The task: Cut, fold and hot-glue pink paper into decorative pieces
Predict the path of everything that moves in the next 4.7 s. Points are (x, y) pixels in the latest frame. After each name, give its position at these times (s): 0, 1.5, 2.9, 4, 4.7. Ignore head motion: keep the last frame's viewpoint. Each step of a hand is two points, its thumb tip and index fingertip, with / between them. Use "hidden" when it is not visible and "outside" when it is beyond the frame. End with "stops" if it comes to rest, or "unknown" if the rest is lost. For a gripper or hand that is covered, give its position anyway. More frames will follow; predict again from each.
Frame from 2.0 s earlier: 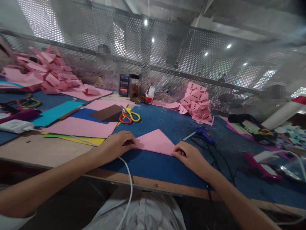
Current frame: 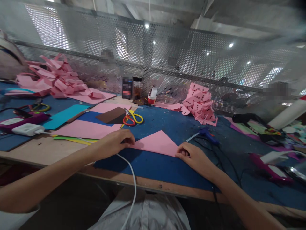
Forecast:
pink paper triangle: (158, 143) (162, 143) (164, 144) stops
left hand: (131, 144)/(134, 145) (147, 147)/(148, 147) (147, 147)/(150, 151) (159, 149)/(155, 150) (157, 150)/(156, 149)
right hand: (178, 154)/(178, 155) (178, 154)/(178, 154) (186, 155)/(184, 155) stops

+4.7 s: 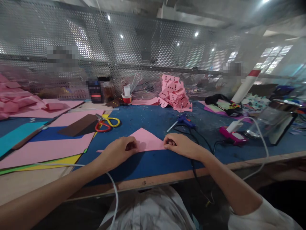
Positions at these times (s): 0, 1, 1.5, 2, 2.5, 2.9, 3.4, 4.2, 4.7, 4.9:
left hand: (138, 149)/(136, 149) (137, 150)/(142, 153) (139, 153)/(148, 151) (142, 155)/(151, 151) (141, 154)/(148, 152) (140, 155)/(147, 152) (140, 154)/(150, 150) (141, 154)/(149, 151) (140, 155)/(145, 155) (138, 156)/(142, 156)
right hand: (166, 146)/(165, 147) (170, 146)/(168, 146) (172, 145)/(169, 146) (172, 141)/(169, 141) (152, 147)/(151, 147) (152, 149)/(151, 148) (166, 147)/(164, 147) (179, 143)/(173, 144) (153, 150)/(151, 149) (154, 149)/(152, 150)

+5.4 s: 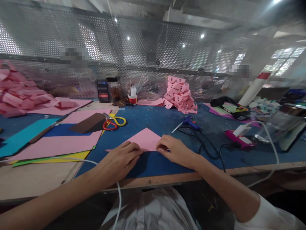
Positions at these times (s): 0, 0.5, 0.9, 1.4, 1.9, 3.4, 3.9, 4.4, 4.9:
left hand: (138, 157)/(145, 155) (131, 157)/(137, 154) (120, 157)/(127, 153) (113, 159)/(119, 152) (130, 148)/(132, 149) (132, 148)/(130, 150) (131, 148)/(128, 149) (125, 150)/(124, 149) (124, 148)/(120, 150)
right hand: (160, 150)/(157, 150) (161, 150)/(158, 150) (161, 150)/(158, 150) (160, 150)/(158, 150) (159, 150)/(158, 150) (158, 147)/(160, 149) (159, 147)/(162, 149) (160, 147)/(163, 148) (162, 147)/(165, 148)

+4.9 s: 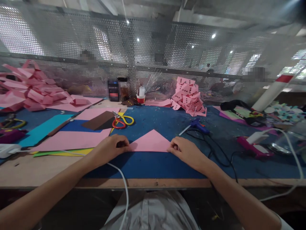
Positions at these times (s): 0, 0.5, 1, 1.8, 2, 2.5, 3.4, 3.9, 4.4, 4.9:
left hand: (131, 147)/(128, 148) (130, 147)/(127, 148) (131, 147)/(128, 148) (127, 148)/(134, 151) (131, 151)/(132, 153) (138, 154)/(142, 152) (143, 159)/(149, 153) (147, 160)/(151, 156) (147, 157)/(152, 155) (147, 150)/(150, 152)
right hand: (169, 149)/(172, 150) (172, 149)/(173, 149) (176, 148)/(174, 148) (182, 148)/(175, 149) (181, 149)/(176, 151) (176, 153)/(173, 153) (161, 159)/(163, 156) (157, 158)/(159, 155) (162, 156)/(160, 156) (165, 150)/(164, 151)

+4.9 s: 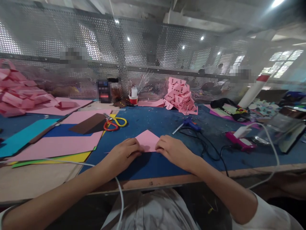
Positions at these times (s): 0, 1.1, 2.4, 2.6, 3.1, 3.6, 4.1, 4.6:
left hand: (141, 151)/(144, 152) (138, 148)/(136, 149) (123, 146)/(122, 148) (122, 146)/(122, 148) (122, 146)/(121, 149) (122, 147)/(124, 150) (120, 148)/(125, 151) (126, 149)/(126, 151)
right hand: (159, 149)/(158, 151) (160, 147)/(160, 148) (162, 147)/(162, 148) (163, 147)/(163, 148) (165, 146)/(163, 148) (171, 146)/(163, 148) (174, 148)/(164, 148) (165, 149)/(165, 151)

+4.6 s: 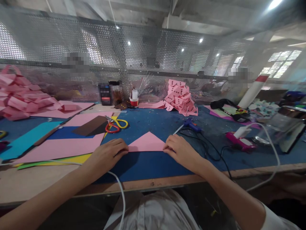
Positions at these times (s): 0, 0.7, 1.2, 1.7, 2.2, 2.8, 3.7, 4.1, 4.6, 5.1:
left hand: (128, 150)/(128, 152) (127, 149)/(128, 152) (128, 147)/(127, 148) (128, 148)/(130, 150) (130, 149)/(130, 151) (130, 146)/(129, 148) (136, 156)/(141, 149) (144, 159)/(147, 149) (145, 160)/(147, 152) (143, 160)/(144, 150)
right hand: (165, 150)/(166, 151) (165, 149)/(165, 152) (166, 147)/(166, 148) (166, 147)/(166, 149) (167, 149)/(167, 150) (168, 145)/(168, 147) (170, 152)/(165, 152) (152, 160)/(157, 152) (147, 162)/(149, 151) (155, 158)/(156, 151)

